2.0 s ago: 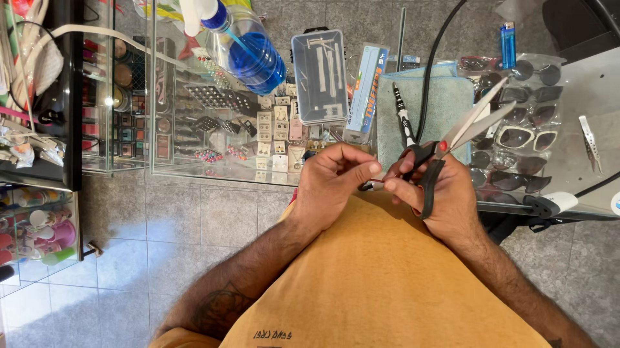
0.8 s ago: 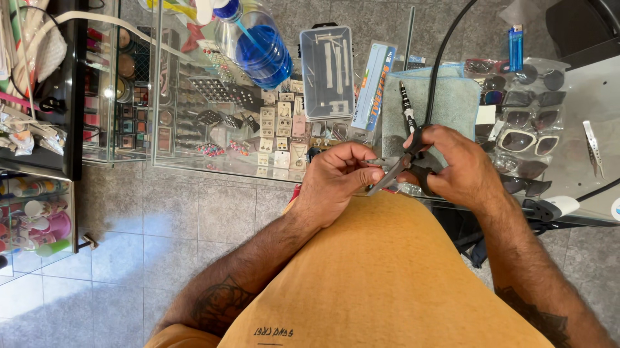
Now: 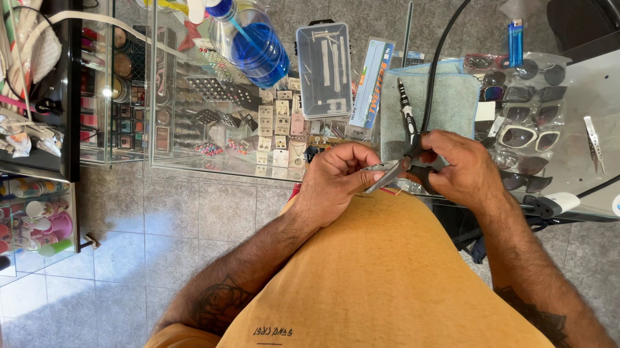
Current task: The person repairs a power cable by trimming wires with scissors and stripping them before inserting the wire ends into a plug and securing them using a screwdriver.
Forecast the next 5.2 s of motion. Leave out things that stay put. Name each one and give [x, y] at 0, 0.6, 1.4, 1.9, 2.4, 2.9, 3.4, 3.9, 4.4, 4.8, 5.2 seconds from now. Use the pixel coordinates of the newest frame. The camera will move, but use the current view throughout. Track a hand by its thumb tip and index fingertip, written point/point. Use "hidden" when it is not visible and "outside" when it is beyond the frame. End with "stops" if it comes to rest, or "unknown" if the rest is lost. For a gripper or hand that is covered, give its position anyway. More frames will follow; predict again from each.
black and orange handled scissors: [405, 163] [408, 165] [412, 172] [410, 174] [420, 178] [412, 176] [410, 178] [410, 179] [441, 179] [467, 132] [460, 135]
left hand: [388, 172]/[382, 164] [389, 173]/[389, 162] [386, 172]/[384, 168] [391, 173]/[387, 168] [386, 172]/[387, 167] [390, 179]/[391, 172] [389, 180]/[389, 174] [391, 182]/[387, 177] [388, 173]/[385, 174] [379, 161]/[379, 160] [360, 154]/[362, 148]
right hand: [412, 168]/[418, 154] [410, 170]/[420, 159] [404, 180]/[419, 174] [401, 180]/[415, 179] [401, 196]/[416, 179] [403, 198]/[419, 183] [402, 197]/[417, 183] [399, 196]/[417, 185] [419, 189]/[443, 183] [466, 171]/[488, 161] [468, 174]/[484, 162]

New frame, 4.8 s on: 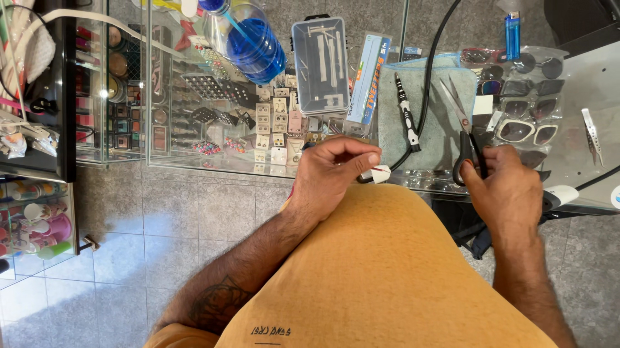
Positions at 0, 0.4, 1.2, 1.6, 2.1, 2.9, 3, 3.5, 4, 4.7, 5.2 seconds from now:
black and orange handled scissors: [465, 126] [459, 129] [454, 123] [454, 123] [484, 126] [412, 163] [405, 157] [397, 159] [396, 158] [396, 159] [423, 175]
left hand: [378, 156]/[377, 154] [358, 149]/[360, 142] [384, 168]/[380, 156] [369, 155]/[373, 152] [368, 150]/[368, 153] [370, 154]/[373, 154] [371, 154]/[374, 153] [373, 150]/[373, 154] [372, 150]/[371, 154] [372, 152]/[370, 155] [384, 172]/[383, 173]
right hand: [465, 166]/[486, 155] [467, 168]/[482, 156] [384, 173]/[392, 161] [461, 174]/[475, 164] [485, 168]/[500, 152] [384, 188]/[420, 154] [382, 188]/[417, 155] [380, 189]/[406, 159] [381, 181]/[407, 164] [389, 168]/[407, 165] [412, 209]/[432, 190]

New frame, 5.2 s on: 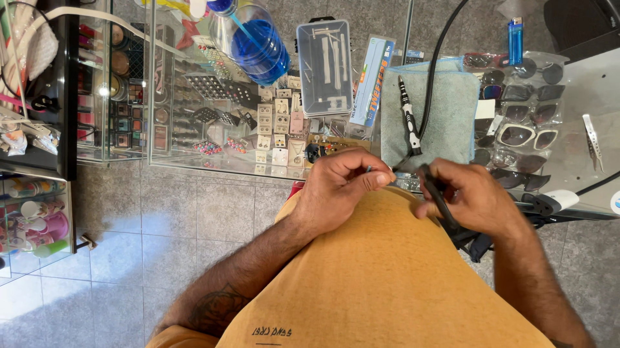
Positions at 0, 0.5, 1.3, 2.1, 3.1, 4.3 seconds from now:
black and orange handled scissors: [426, 179] [425, 191] [418, 186] [418, 184] [475, 130] [467, 129]
black power cable with white sleeve: [426, 114] [427, 116] [427, 114] [427, 115] [429, 111] [426, 101]
left hand: [388, 176]/[387, 176] [399, 186]/[397, 188] [398, 186]/[397, 187] [394, 183]/[393, 183] [379, 160]/[379, 164] [300, 180]/[280, 153]
right hand: [414, 212]/[434, 194] [422, 224]/[444, 201] [412, 213]/[446, 193] [412, 202]/[442, 190] [488, 164]/[501, 152] [375, 177]/[378, 164]

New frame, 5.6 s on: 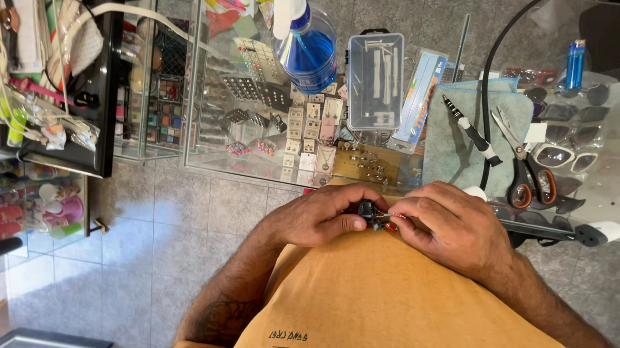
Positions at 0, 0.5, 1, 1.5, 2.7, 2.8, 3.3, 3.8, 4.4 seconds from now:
black power cable with white sleeve: [485, 121] [491, 129] [490, 132] [487, 134] [483, 136] stops
small black plug insert: [370, 213] [384, 218] [387, 221] [386, 220] [390, 220] stops
left hand: [366, 222]/[382, 211] [382, 231]/[396, 216] [386, 231]/[397, 217] [385, 230]/[394, 216] [390, 231]/[395, 221] [389, 230]/[395, 219] [390, 228]/[394, 218] [389, 226]/[396, 212] [394, 229]/[399, 216]
right hand: [398, 208]/[397, 213] [409, 214]/[409, 218] [407, 219]/[401, 220] [405, 219]/[401, 220] [405, 214]/[400, 215] [404, 215]/[400, 214] stops

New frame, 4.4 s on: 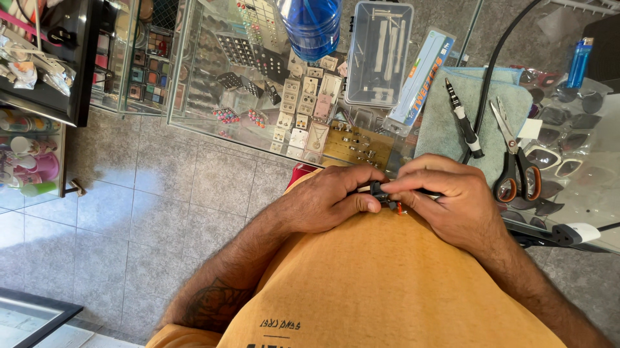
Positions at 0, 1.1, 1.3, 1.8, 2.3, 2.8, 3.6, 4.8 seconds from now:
black power cable with white sleeve: [480, 116] [482, 119] [481, 122] [476, 122] [472, 122] [478, 116] [472, 131] [470, 130]
small black plug insert: [380, 194] [372, 202] [368, 204] [367, 206] [366, 205] [366, 200] stops
black and white screwdriver: [463, 118] [463, 118] [463, 118] [463, 118] [463, 118] [463, 118] [420, 220] [396, 215]
left hand: [380, 205]/[386, 192] [376, 202]/[375, 191] [372, 198]/[368, 190] [365, 198]/[367, 191] [365, 197]/[367, 192] [364, 191]/[363, 190] [373, 188]/[373, 189] [372, 186]/[371, 188]
right hand: [392, 191]/[385, 186] [376, 191]/[387, 193] [375, 190]/[385, 191] [367, 196]/[381, 193] [369, 190]/[377, 191] [470, 135]/[478, 134] [436, 252]/[438, 229] [430, 240]/[422, 238]

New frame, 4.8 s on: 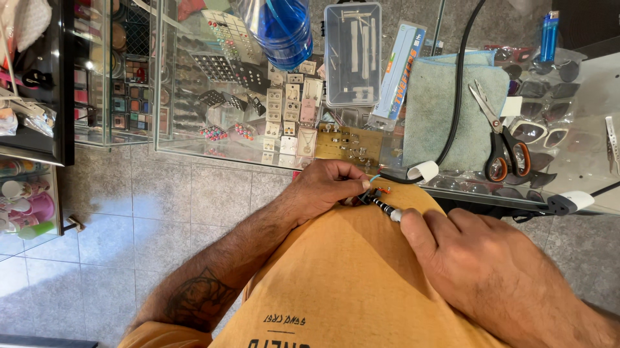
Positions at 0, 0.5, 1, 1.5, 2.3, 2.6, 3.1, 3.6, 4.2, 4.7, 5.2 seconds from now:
black and white screwdriver: [395, 214] [386, 203] [386, 201] [381, 197] [388, 204] [378, 199] [389, 203] stops
right hand: [432, 232]/[424, 231] [428, 222]/[417, 228] [432, 219]/[415, 220] [426, 219]/[408, 209] [426, 221]/[419, 220] [429, 218]/[399, 191] [426, 217]/[422, 216] [423, 217]/[419, 218] [420, 215]/[412, 207] [418, 212]/[412, 209] [419, 215]/[418, 221]

